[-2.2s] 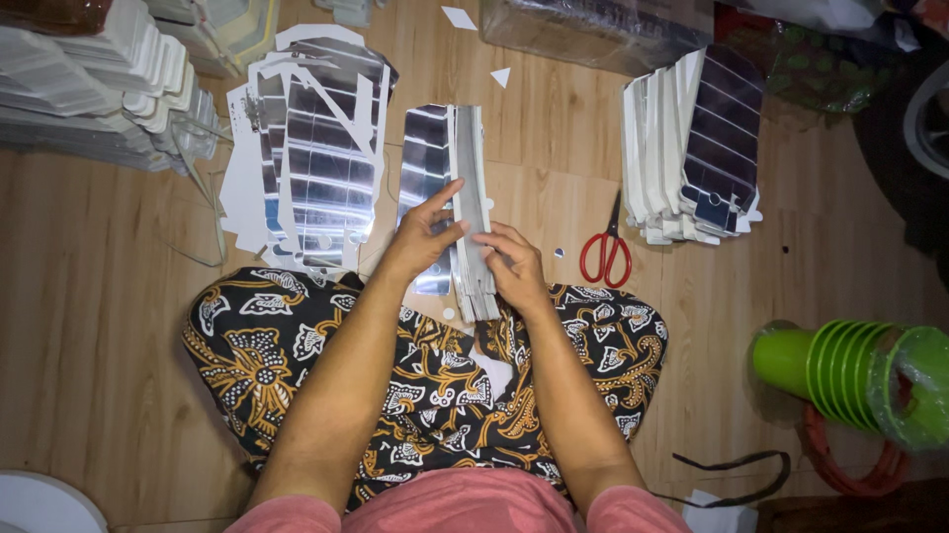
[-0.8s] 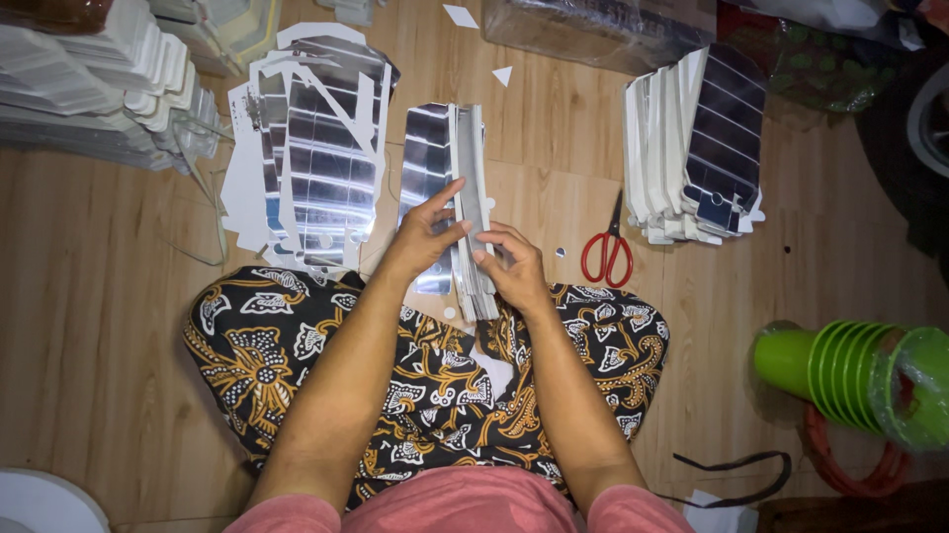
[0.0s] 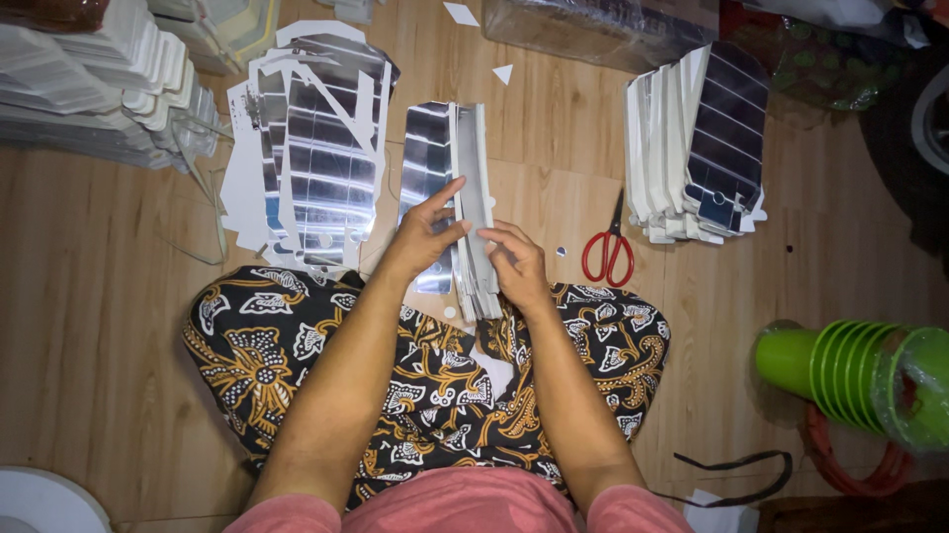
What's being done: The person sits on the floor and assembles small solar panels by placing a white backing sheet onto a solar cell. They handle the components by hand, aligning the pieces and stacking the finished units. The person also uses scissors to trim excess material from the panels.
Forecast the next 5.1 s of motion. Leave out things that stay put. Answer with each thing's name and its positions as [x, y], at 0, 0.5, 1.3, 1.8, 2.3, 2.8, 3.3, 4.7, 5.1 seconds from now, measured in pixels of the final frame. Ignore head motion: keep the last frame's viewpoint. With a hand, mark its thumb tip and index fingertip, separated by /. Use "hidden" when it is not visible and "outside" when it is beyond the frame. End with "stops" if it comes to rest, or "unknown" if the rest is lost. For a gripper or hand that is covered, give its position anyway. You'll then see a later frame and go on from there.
right hand: [491, 249]/[480, 232] [483, 250]/[484, 229] [473, 257]/[482, 228] [493, 248]/[482, 228] [470, 261]/[479, 233] [474, 258]/[479, 232] [480, 257]/[485, 232] [468, 260]/[480, 233] [486, 251]/[478, 230]

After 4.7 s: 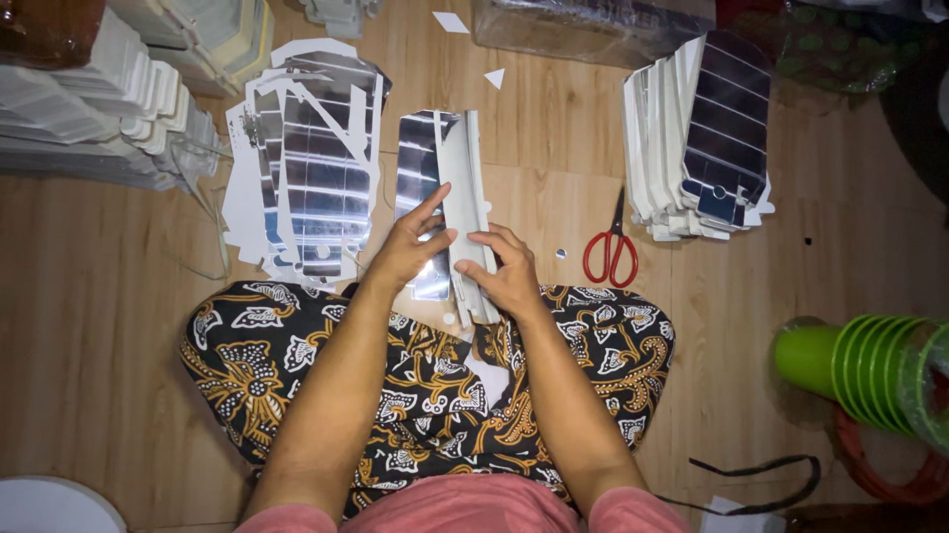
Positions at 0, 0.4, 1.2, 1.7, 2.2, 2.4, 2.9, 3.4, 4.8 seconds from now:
right hand: [462, 266]/[473, 239] [479, 256]/[470, 235] [464, 265]/[472, 243] [478, 261]/[470, 237] [462, 266]/[470, 245] [463, 266]/[469, 245] [471, 261]/[472, 245] [472, 261]/[471, 246] [464, 265]/[474, 227]

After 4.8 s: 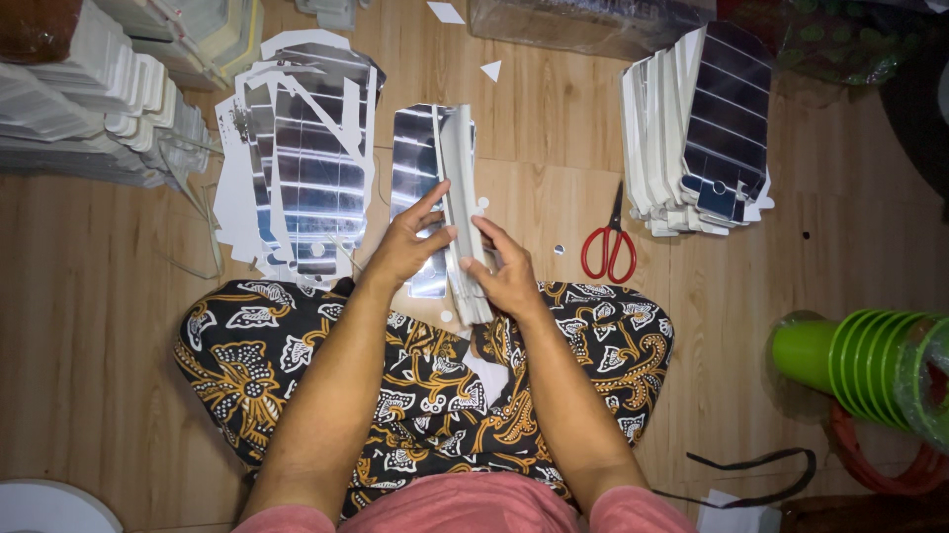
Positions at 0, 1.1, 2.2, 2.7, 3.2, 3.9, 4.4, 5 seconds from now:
right hand: [464, 260]/[474, 222] [468, 248]/[460, 239] [454, 255]/[463, 226] [454, 252]/[459, 226] [474, 240]/[459, 223] [457, 253]/[465, 228] stops

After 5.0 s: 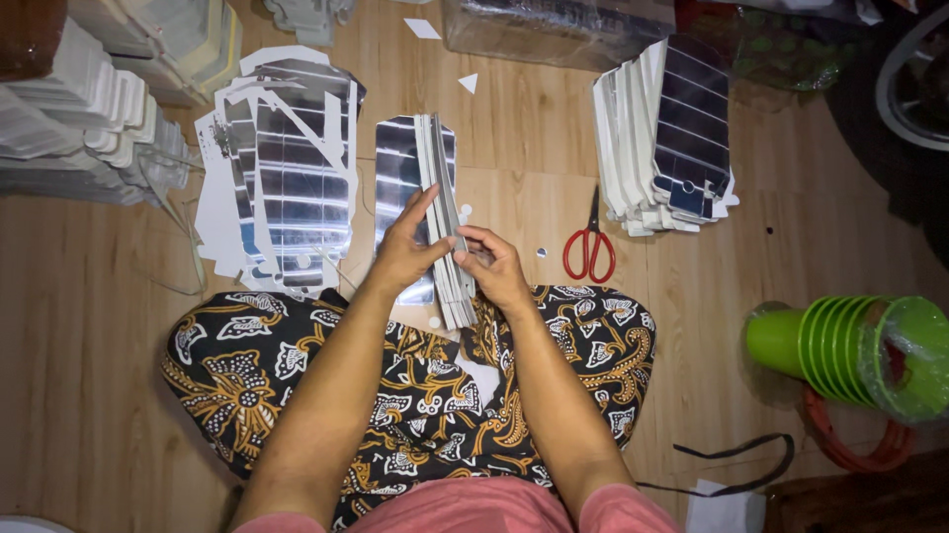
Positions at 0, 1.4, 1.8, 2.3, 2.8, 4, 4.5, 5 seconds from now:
right hand: [457, 257]/[458, 231] [465, 254]/[460, 232] [456, 260]/[460, 238] [454, 263]/[459, 241] [455, 264]/[462, 242] [463, 247]/[465, 242] [464, 231]/[474, 231] [464, 251]/[468, 220]

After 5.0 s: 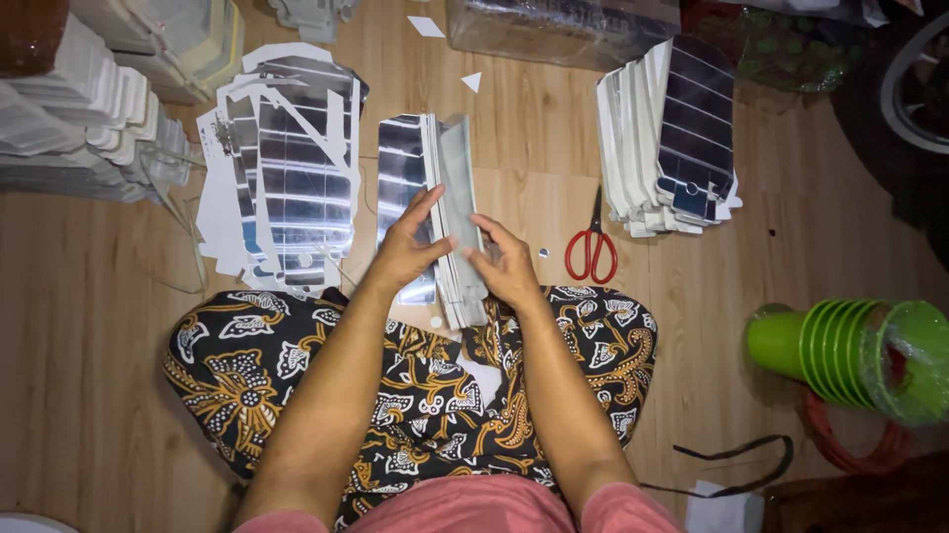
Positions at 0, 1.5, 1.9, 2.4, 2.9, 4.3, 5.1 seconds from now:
right hand: [467, 251]/[471, 218] [457, 263]/[465, 240] stops

